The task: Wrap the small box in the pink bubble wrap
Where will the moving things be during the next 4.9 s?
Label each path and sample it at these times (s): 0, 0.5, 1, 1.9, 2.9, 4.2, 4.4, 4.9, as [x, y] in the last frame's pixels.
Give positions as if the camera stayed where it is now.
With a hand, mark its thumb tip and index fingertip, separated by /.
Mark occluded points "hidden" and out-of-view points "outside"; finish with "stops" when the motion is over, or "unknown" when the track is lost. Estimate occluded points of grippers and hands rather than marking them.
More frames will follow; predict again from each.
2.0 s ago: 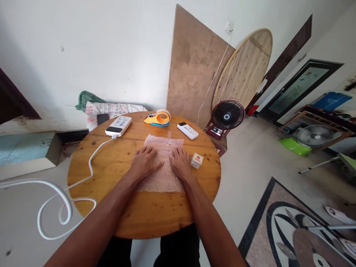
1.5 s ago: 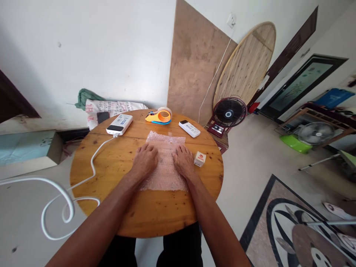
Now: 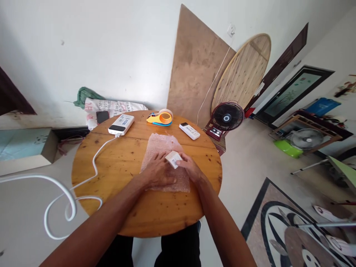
pink bubble wrap sheet: [165, 162] [163, 164] [163, 165] [162, 164] [165, 163] [169, 154] [169, 156] [168, 157]
small white box with red logo: [174, 159] [172, 164] [170, 163] [169, 162] [171, 162] [172, 166] stops
left hand: [174, 179]/[179, 161] [160, 159]/[165, 157] [159, 160]/[165, 155] [158, 161]/[164, 155] [154, 194]/[164, 186] [169, 159]/[166, 162] [168, 162]/[164, 165] [169, 163]/[164, 165]
right hand: [176, 163]/[174, 158] [171, 172]/[173, 157] [171, 170]/[171, 156] [172, 169]/[171, 155] [173, 169]/[173, 154] [178, 162]/[179, 164] [177, 164]/[180, 167] [177, 165]/[180, 168]

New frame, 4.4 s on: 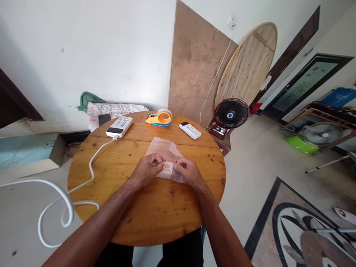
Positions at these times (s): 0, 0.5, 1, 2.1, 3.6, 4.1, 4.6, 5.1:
pink bubble wrap sheet: [165, 157] [165, 159] [165, 159] [163, 157] [164, 157] [168, 157] [168, 157] [174, 160]
left hand: [165, 164]/[161, 167] [165, 165]/[160, 167] [164, 164]/[160, 167] [165, 164]/[167, 156] [156, 163]/[149, 169] [167, 163]/[164, 167] [163, 173]/[167, 176] [166, 172]/[170, 171]
right hand: [174, 166]/[177, 169] [174, 166]/[179, 170] [174, 166]/[179, 170] [168, 172]/[166, 170] [168, 173]/[162, 170] [169, 174]/[165, 169] [174, 172]/[170, 165] [181, 165]/[181, 161]

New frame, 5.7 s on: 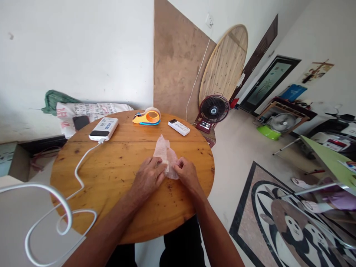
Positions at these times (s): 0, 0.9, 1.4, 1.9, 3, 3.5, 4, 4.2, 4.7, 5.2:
left hand: [161, 171]/[168, 168] [161, 170]/[166, 167] [160, 169]/[160, 168] [163, 164]/[159, 166] [159, 167]/[163, 167] stops
right hand: [177, 166]/[178, 168] [168, 159]/[169, 149] [169, 165]/[166, 152] [168, 166]/[159, 157] [167, 158]/[160, 157] [172, 150]/[171, 149] [163, 148]/[165, 149] [164, 147]/[167, 148] [163, 147]/[163, 147] [162, 146]/[164, 146]

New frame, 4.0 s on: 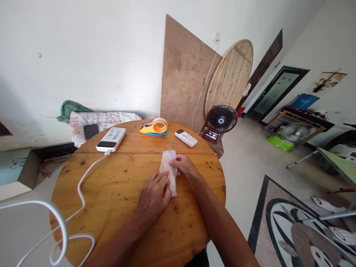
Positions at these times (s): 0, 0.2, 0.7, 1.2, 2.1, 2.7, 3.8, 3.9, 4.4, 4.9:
pink bubble wrap sheet: [169, 169] [169, 169] [169, 168] [169, 167] [167, 170] [169, 178] [168, 197] [167, 197] [167, 186] [166, 183]
left hand: [165, 186]/[169, 188] [165, 186]/[168, 189] [166, 186]/[169, 189] [165, 186]/[169, 187] [165, 184]/[168, 184] [165, 183]/[164, 179] [166, 193]/[167, 185] [167, 199]/[169, 184] [166, 185]/[165, 184] [170, 189]/[170, 175]
right hand: [169, 162]/[171, 162] [170, 161]/[173, 162] [169, 161]/[169, 161] [169, 160]/[170, 160] [167, 166]/[167, 166] [169, 181]/[168, 178] [170, 200]/[163, 188] [171, 199]/[164, 188] [172, 185]/[166, 185] [173, 180]/[168, 173]

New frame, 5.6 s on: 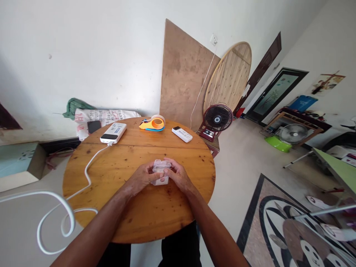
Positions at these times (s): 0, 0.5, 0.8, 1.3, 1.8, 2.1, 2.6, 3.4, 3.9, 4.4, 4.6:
left hand: [165, 174]/[167, 167] [166, 174]/[167, 168] [166, 175]/[166, 168] [166, 176]/[167, 169] [164, 173]/[166, 167] [163, 173]/[165, 166] [160, 172]/[164, 165] [161, 170]/[164, 166] [161, 167]/[165, 166] stops
right hand: [165, 170]/[164, 159] [169, 166]/[168, 157] [170, 164]/[168, 159] [168, 161]/[164, 162] [165, 171]/[161, 171] [166, 173]/[161, 171] [165, 169]/[160, 169] [165, 173]/[159, 171] [164, 179]/[157, 173] [166, 180]/[157, 173] [167, 181]/[158, 173]

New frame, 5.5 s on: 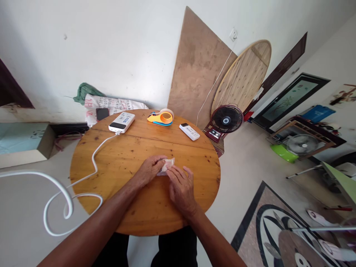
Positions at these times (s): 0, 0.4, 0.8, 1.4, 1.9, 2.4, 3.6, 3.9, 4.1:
right hand: [174, 181]/[165, 172] [174, 182]/[165, 173] [174, 183]/[166, 173] [175, 165]/[175, 154] [171, 164]/[167, 165] [168, 175]/[166, 167] [173, 177]/[169, 168] stops

